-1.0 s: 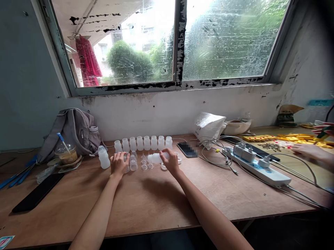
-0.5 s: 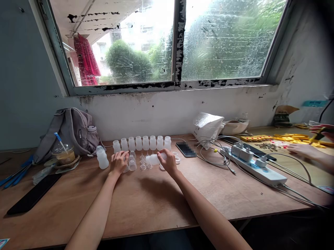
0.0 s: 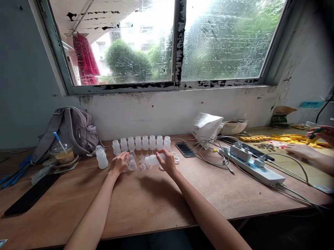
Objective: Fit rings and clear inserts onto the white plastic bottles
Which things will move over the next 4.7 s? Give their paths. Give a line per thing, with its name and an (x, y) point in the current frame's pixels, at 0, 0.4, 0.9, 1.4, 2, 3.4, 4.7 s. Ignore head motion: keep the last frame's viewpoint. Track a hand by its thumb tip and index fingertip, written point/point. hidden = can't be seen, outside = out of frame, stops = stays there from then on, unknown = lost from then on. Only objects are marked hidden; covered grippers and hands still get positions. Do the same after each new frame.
white plastic bottle: (154, 160) (153, 161) (150, 165) (148, 166) (154, 159) (155, 154) (110, 153)
white screw ring: (148, 160) (146, 161) (145, 167) (141, 167) (146, 161) (144, 175) (144, 175)
clear silicone nipple insert: (144, 161) hidden hidden hidden hidden (144, 174) (144, 174)
left hand: (128, 155)/(129, 154) (142, 164)/(142, 155) (147, 170)/(145, 166) (147, 174)/(148, 169) (142, 159)/(142, 164) (150, 144)/(147, 146) (111, 145)/(109, 146)
right hand: (158, 153)/(158, 154) (157, 153)/(157, 155) (155, 156)/(154, 159) (154, 160)/(152, 160) (161, 153)/(159, 154) unknown

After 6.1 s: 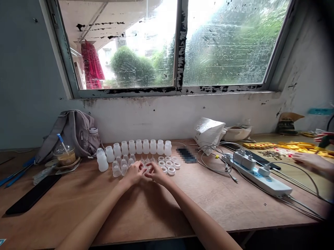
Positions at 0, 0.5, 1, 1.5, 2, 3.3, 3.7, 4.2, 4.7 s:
white plastic bottle: (102, 162) (102, 162) (102, 162) (102, 162) (102, 162) (103, 157) (101, 153) (148, 157) (160, 160)
white screw ring: (148, 171) (156, 162) (170, 163) (180, 168) stops
white screw ring: (101, 155) (101, 155) (101, 155) (101, 155) (101, 155) (102, 154) (97, 151) (140, 156) (154, 164)
clear bottle cap: (100, 152) (100, 152) (100, 152) (100, 152) (100, 152) (101, 152) (95, 150) (135, 155) (152, 166)
clear silicone nipple insert: (146, 170) (151, 162) (151, 165) (155, 168) stops
left hand: (146, 169)/(144, 169) (152, 160)/(153, 159) (154, 167)/(154, 163) (156, 170)/(156, 167) (155, 169)/(156, 167) (110, 154)/(93, 155) (110, 150)/(99, 152) (149, 156)/(136, 149) (161, 169)/(156, 163)
right hand: (146, 176)/(146, 167) (154, 165)/(153, 158) (167, 164)/(168, 157) (180, 170)/(180, 166) (180, 172)/(180, 168) (181, 168)/(178, 165) (175, 163)/(173, 162) (157, 151)/(152, 154) (166, 150)/(164, 152)

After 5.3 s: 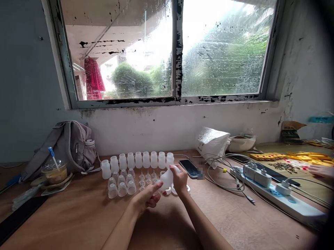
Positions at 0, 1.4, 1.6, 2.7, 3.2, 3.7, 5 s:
white plastic bottle: (167, 178) (172, 176) (172, 174) (165, 178) (165, 178) (159, 180) (161, 178)
white screw ring: (162, 186) (166, 180) (165, 177) (159, 182) (159, 182) (151, 182) (151, 180)
clear bottle cap: hidden (160, 188) (151, 178) (101, 186) (102, 192) stops
clear silicone nipple insert: hidden hidden (161, 179) (155, 184) (155, 184) hidden (147, 182)
left hand: (161, 181)/(163, 193) (166, 194)/(161, 182) (153, 179)/(149, 174) (105, 181)/(104, 185) (103, 178)/(100, 185) (152, 188)/(151, 178) (147, 176)/(146, 185)
right hand: (171, 165)/(170, 168) (177, 163)/(176, 169) (177, 163)/(174, 168) (170, 166)/(169, 169) (170, 165)/(169, 169) (164, 169)/(165, 172) (169, 167)/(169, 171)

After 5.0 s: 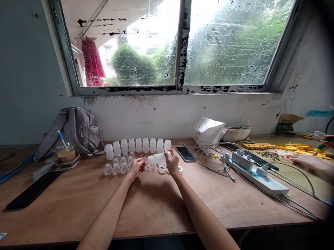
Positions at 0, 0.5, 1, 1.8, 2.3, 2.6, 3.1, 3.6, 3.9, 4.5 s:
white plastic bottle: (159, 158) (162, 151) (150, 157) (107, 149) (103, 158) stops
white screw ring: (150, 160) (147, 172) (149, 180) (149, 180) (149, 180) (149, 180) (148, 177) (148, 166) (148, 168) (150, 175)
clear silicone nipple insert: (146, 162) (146, 173) (149, 179) (149, 179) (149, 179) (149, 179) (148, 176) (146, 167) (147, 169) (150, 176)
left hand: (146, 157)/(145, 164) (150, 161)/(142, 169) (145, 155)/(141, 151) (106, 144)/(105, 143) (104, 152)/(103, 152) (109, 149)/(107, 146) (149, 173)/(148, 173) (145, 168)/(144, 165) (144, 170)/(145, 168) (145, 175)/(149, 173)
right hand: (166, 150)/(166, 153) (169, 149)/(166, 148) (157, 153)/(153, 154) (150, 160)/(151, 164) (147, 167)/(151, 171) (148, 169)/(151, 172) (154, 173)/(152, 174) (149, 172)/(146, 164) (150, 174)/(145, 166) (149, 182)/(152, 174)

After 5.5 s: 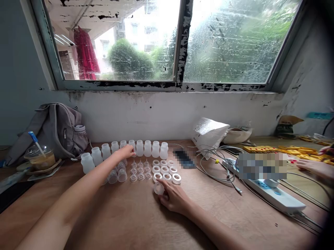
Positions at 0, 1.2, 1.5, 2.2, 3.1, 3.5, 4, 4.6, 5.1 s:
white screw ring: (159, 188) (158, 188) (158, 188) (158, 188) (153, 188) (154, 186) (157, 177) (154, 181) (151, 190)
clear silicone nipple insert: (158, 190) (158, 187) (158, 187) (158, 187) (152, 188) (152, 191) (142, 186) (148, 197) (149, 192)
left hand: (135, 154)/(133, 154) (144, 162)/(144, 163) (142, 174)/(144, 171) (137, 175)/(140, 169) (140, 176)/(140, 172) (135, 172)/(135, 170) (143, 179)/(144, 180) (144, 180)/(145, 181) (147, 190)/(146, 189)
right hand: (162, 197)/(156, 180) (176, 172)/(174, 170) (180, 166)/(181, 159) (180, 164)/(178, 162) (149, 192)/(150, 184) (150, 188)/(151, 181) (155, 179)/(155, 173) (154, 186)/(152, 176) (146, 197)/(148, 188)

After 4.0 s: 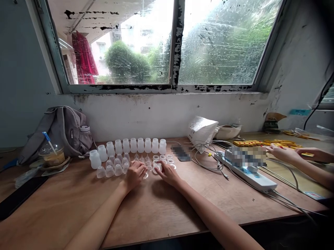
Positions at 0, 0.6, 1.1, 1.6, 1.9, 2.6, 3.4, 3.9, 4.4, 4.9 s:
white plastic bottle: (95, 160) (95, 160) (95, 160) (95, 160) (95, 160) (95, 160) (95, 160) (95, 160) (94, 157) (140, 167)
white screw ring: (158, 167) (156, 170) (153, 178) (152, 175) (152, 172) (154, 170) stops
clear silicone nipple insert: (146, 175) (151, 183) (151, 179) (149, 176) (149, 175) (152, 171) (151, 171) (149, 168) (149, 168) hidden
left hand: (146, 169)/(147, 170) (147, 169)/(148, 171) (149, 178)/(148, 178) (149, 170)/(150, 171) (149, 169)/(150, 170) (147, 177)/(153, 169) (148, 177)/(154, 170) (117, 154)/(119, 147) (99, 155)/(91, 154) (141, 172)/(142, 162)
right hand: (156, 169)/(156, 165) (155, 174)/(154, 166) (149, 184)/(151, 177) (151, 181)/(150, 170) (154, 173)/(151, 170) (155, 171)/(153, 167) (155, 171)/(153, 167) (157, 171)/(151, 168) (154, 172)/(152, 159) (156, 167)/(154, 163)

